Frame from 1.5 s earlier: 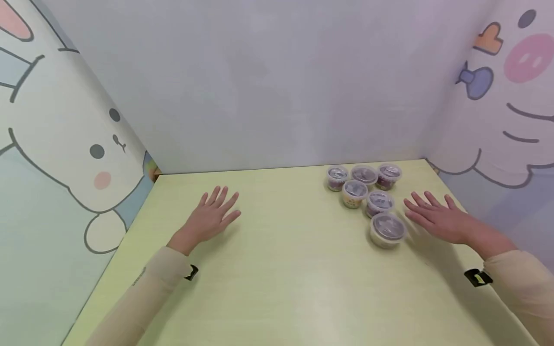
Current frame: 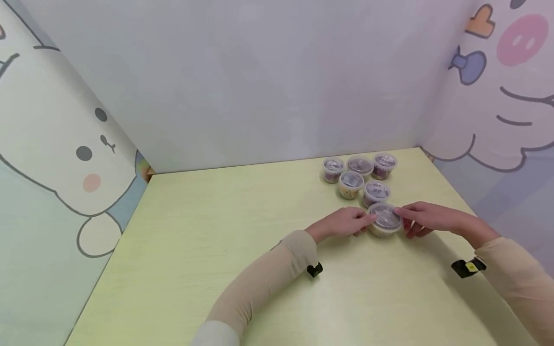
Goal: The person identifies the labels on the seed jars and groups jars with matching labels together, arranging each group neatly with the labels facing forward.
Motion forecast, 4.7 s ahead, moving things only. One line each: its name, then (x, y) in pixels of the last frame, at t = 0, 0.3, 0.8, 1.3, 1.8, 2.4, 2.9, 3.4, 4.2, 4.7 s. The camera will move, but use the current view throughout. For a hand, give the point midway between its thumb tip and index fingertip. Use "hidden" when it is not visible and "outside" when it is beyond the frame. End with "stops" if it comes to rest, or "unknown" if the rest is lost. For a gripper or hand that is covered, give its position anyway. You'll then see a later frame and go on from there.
wide seed jar with yellow label: (384, 221) (385, 222) (386, 221) (355, 201) (320, 184) (302, 183) (296, 185) (299, 187) (295, 186) (292, 186)
left hand: (375, 226) (376, 227) (377, 231) (345, 211) (310, 191) (295, 180) (289, 177) stops
right hand: (403, 221) (401, 220) (395, 208) (368, 190) (331, 178) (309, 177) (305, 177) (307, 177) (301, 178) (298, 178)

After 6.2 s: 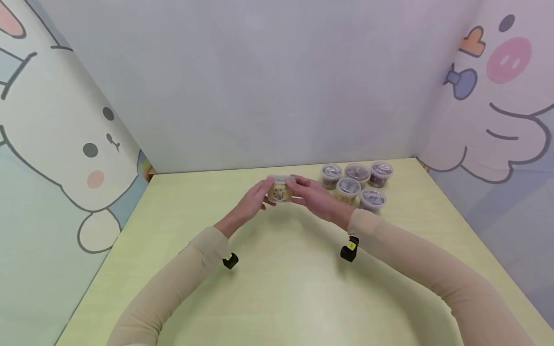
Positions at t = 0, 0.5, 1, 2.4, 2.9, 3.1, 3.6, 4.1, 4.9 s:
wide seed jar with yellow label: (280, 189) (257, 187) (241, 181) (238, 178) (238, 178) (239, 178) (247, 177) stops
left hand: (274, 182) (250, 177) (231, 175) (229, 175) (227, 175) (223, 172) (244, 168) (236, 173) (351, 202)
right hand: (286, 180) (265, 179) (246, 175) (243, 172) (245, 172) (250, 170) (278, 183) (324, 181) (382, 184)

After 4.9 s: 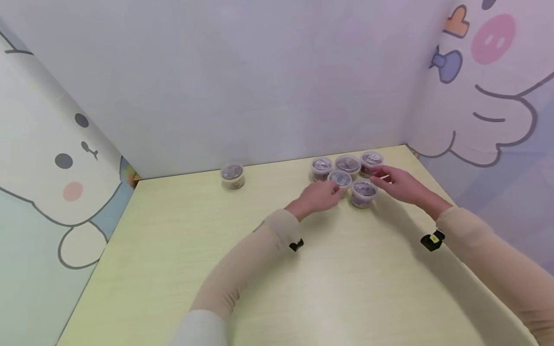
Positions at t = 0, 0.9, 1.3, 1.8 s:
seed jar with purple label: (364, 194) (365, 196) (363, 199) (343, 195)
left hand: (343, 196) (363, 205) (364, 206) (340, 203)
right hand: (373, 176) (370, 188) (367, 188) (348, 182)

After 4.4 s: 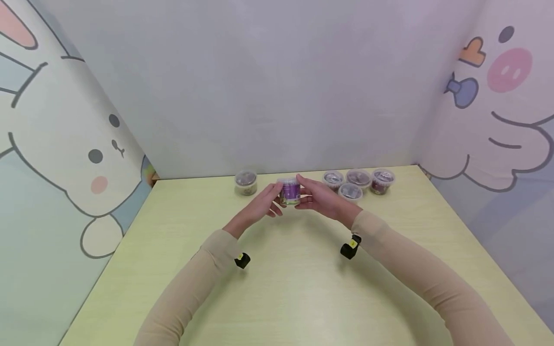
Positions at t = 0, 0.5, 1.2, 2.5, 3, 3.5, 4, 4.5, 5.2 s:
seed jar with purple label: (290, 191) (289, 192) (284, 191) (279, 192) (273, 192) (263, 195) (247, 200) (240, 210) (236, 213)
left hand: (283, 188) (283, 187) (276, 186) (270, 186) (264, 187) (254, 190) (239, 191) (230, 199) (228, 203)
right hand: (295, 181) (292, 183) (291, 181) (288, 183) (280, 183) (270, 187) (253, 195) (242, 206) (239, 211)

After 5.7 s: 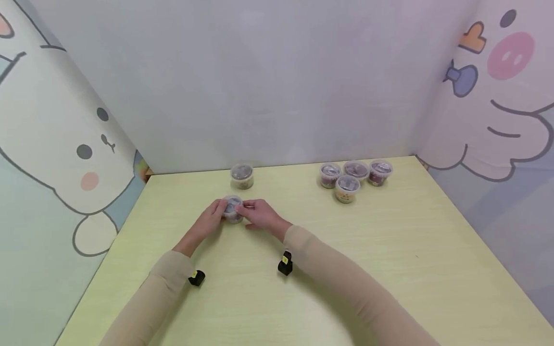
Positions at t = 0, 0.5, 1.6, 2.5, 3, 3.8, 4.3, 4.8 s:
left hand: (224, 201) (224, 203) (237, 196) (333, 190) (341, 191) stops
right hand: (235, 207) (234, 208) (256, 204) (366, 189) (359, 184) (358, 187) stops

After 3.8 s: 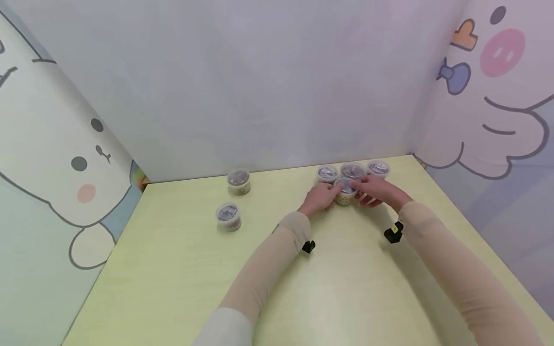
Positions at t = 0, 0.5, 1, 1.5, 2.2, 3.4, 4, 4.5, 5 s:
seed jar with orange label: (345, 191) (344, 191) (344, 191) (344, 192) (345, 195) (304, 191) (286, 199) stops
left hand: (341, 193) (341, 194) (341, 194) (341, 194) (340, 195) (292, 188) (279, 189) stops
right hand: (355, 189) (353, 189) (353, 190) (352, 189) (353, 190) (310, 179) (291, 189) stops

